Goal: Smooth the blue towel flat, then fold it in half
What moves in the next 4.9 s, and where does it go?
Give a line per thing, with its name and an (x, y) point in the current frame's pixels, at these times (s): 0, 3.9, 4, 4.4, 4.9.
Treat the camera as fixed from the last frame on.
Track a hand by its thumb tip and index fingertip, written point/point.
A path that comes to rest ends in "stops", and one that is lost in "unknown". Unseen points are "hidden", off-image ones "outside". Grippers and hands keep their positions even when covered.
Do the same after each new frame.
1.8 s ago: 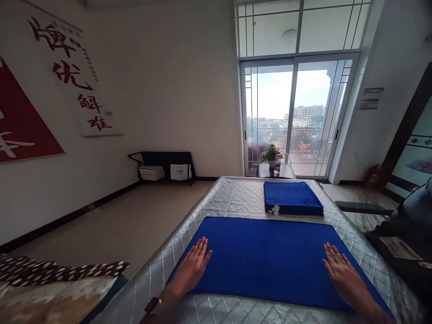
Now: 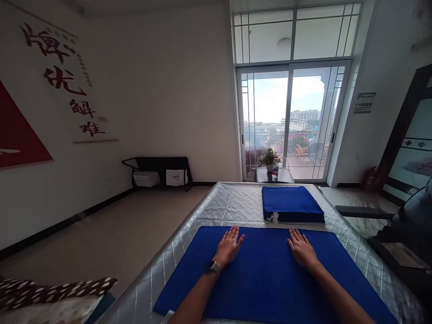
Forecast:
blue towel: (267, 267) (217, 264) (216, 265) (216, 270) (239, 308)
right hand: (291, 241)/(291, 231) (201, 221)/(199, 221) (203, 216)/(201, 216) (232, 203)/(230, 201) (292, 206)/(291, 202)

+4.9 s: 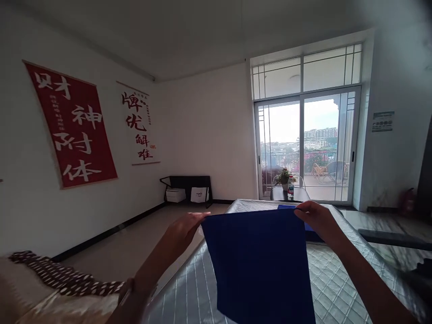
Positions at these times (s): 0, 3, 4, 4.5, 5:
blue towel: (260, 268) (283, 269) (279, 280) (279, 281) (277, 278)
left hand: (202, 223)/(210, 216) (239, 215)/(239, 214) (232, 301)/(235, 306) (227, 313)/(235, 313) (285, 313)/(288, 301)
right hand: (295, 212)/(296, 212) (328, 227)/(328, 227) unknown

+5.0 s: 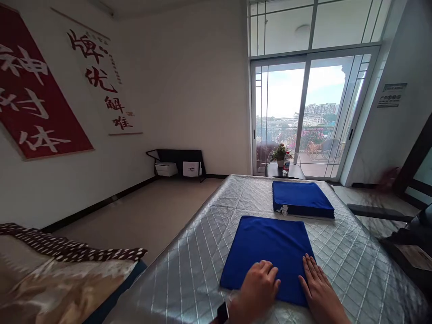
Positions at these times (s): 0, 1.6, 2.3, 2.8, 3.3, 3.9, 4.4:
left hand: (278, 283)/(281, 272) (292, 261)/(285, 241) unknown
right hand: (300, 281)/(301, 262) (298, 256)/(300, 242) (299, 255)/(301, 241) (296, 242)/(297, 230) (295, 235)/(297, 225) stops

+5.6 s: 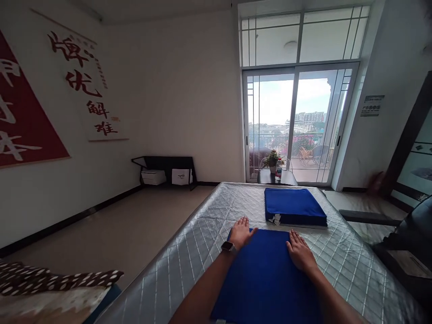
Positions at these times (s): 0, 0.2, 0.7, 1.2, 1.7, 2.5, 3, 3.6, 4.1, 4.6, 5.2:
left hand: (259, 230)/(252, 222) (290, 246)/(288, 237) (253, 235)/(248, 227) (246, 235)/(239, 226) (245, 235)/(238, 227) (279, 238)/(275, 230) (272, 239)/(269, 230) (245, 235)/(239, 226) (235, 230)/(237, 226) (232, 230)/(235, 230) (232, 231)/(235, 230)
right hand: (288, 244)/(290, 233) (291, 247)/(288, 235) (289, 244)/(290, 233) (289, 243)/(289, 231) (287, 245)/(290, 234) (289, 245)/(292, 234) (289, 245)/(292, 234) (290, 245)/(292, 234) (295, 232)/(294, 232) stops

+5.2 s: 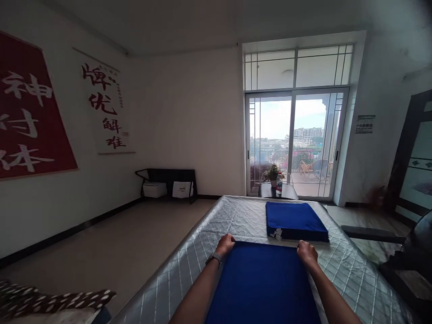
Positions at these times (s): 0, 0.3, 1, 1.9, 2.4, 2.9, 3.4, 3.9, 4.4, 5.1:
left hand: (234, 245)/(237, 244) (235, 245)/(237, 242) (238, 239)/(238, 238) (237, 242)/(237, 242) (269, 245)/(270, 243) (269, 252)/(266, 243) (251, 248)/(244, 239) (249, 248)/(243, 238) (295, 261)/(295, 250) (246, 256)/(241, 246)
right hand: (300, 248)/(297, 248) (300, 247)/(297, 246) (297, 245)/(296, 243) (294, 248)/(292, 243) (289, 255)/(291, 245) (290, 255)/(291, 244) (290, 256)/(292, 245) (289, 262)/(292, 250) (294, 267)/(290, 251) (290, 262)/(292, 251)

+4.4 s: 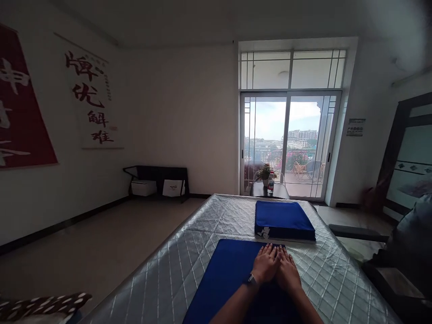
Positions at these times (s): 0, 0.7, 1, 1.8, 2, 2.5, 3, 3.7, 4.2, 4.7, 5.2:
left hand: (280, 260)/(282, 249) (231, 255)/(227, 245) (231, 255)/(225, 245) (230, 254)/(220, 243) (255, 269)/(250, 251) (264, 271)/(258, 257) (227, 268)/(220, 254) (228, 268)/(220, 254) (265, 300)/(264, 272) (245, 296)/(242, 271) (220, 300)/(219, 273)
right hand: (280, 265)/(277, 250) (276, 260)/(278, 249) (276, 261)/(278, 249) (276, 272)/(280, 258) (276, 273)/(279, 258) (277, 273)/(280, 258) (277, 274)/(280, 258) (278, 290)/(281, 272) (278, 291)/(281, 272) (278, 290)/(281, 271) (277, 294)/(281, 276)

